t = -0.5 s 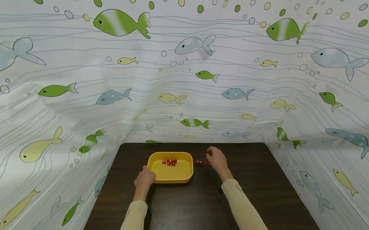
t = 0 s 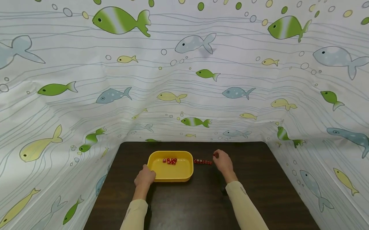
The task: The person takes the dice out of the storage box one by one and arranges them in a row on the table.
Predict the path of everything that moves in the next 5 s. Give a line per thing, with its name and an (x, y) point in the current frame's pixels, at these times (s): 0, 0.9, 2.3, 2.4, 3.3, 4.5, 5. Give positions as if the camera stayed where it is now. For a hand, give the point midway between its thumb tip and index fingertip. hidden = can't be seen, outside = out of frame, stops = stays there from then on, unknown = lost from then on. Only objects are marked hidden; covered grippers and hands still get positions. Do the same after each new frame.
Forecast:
red die: (216, 155) (215, 161) (215, 162) (215, 162) hidden (214, 163) (214, 163)
right hand: (211, 157) (211, 164) (211, 163) (212, 163) (201, 153) (179, 157) (175, 159)

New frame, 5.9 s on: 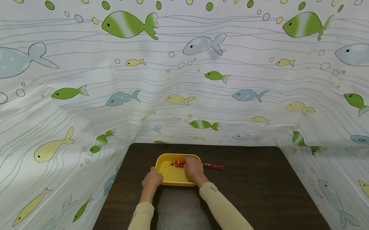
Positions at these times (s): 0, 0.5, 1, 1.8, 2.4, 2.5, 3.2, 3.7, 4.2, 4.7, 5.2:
red die: (183, 163) (184, 164) (184, 164) (185, 162) (190, 157) (191, 157) (204, 155) (214, 154) (226, 156) (231, 161) (228, 165)
right hand: (182, 164) (181, 166) (180, 168) (180, 164) (184, 160) (186, 159) (199, 156) (210, 156) (221, 158) (226, 162) (224, 167)

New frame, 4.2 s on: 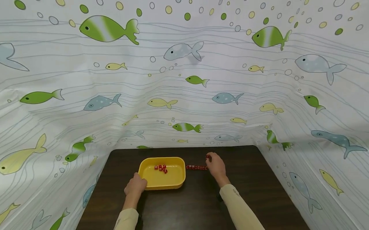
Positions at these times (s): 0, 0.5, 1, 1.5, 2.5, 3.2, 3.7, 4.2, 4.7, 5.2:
red die: (208, 157) (213, 161) (210, 165) (209, 166) hidden (208, 168) stops
right hand: (204, 159) (209, 163) (207, 167) (206, 168) (199, 159) (172, 164) (162, 170) (161, 171) (161, 172) (163, 175)

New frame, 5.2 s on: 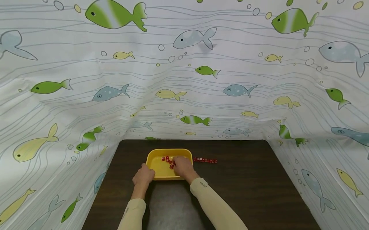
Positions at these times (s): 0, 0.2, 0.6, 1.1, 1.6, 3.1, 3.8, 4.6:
red die: (173, 161) (173, 162) (174, 161) (176, 157) (181, 155) (210, 151) (220, 154) (222, 159)
right hand: (170, 167) (170, 166) (169, 164) (171, 161) (176, 158) (205, 152) (216, 155) (218, 161)

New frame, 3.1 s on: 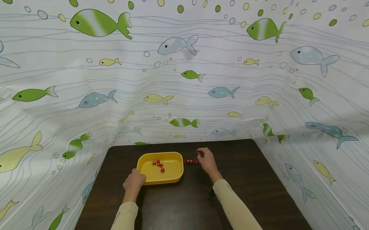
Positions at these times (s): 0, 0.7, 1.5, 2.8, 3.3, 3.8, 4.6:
red die: (199, 152) (209, 154) (211, 160) (211, 161) stops
right hand: (194, 154) (205, 156) (207, 162) (208, 163) (209, 159) (189, 152) (157, 168)

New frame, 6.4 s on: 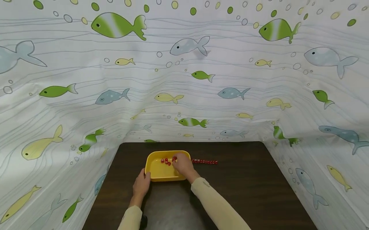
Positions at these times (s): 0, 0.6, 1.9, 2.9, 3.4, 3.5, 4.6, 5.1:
red die: (175, 158) (187, 154) (219, 155) (222, 161) (222, 161) (221, 161) (222, 162) hidden
right hand: (169, 162) (181, 158) (213, 158) (218, 163) (217, 163) (217, 164) (218, 163) (213, 151)

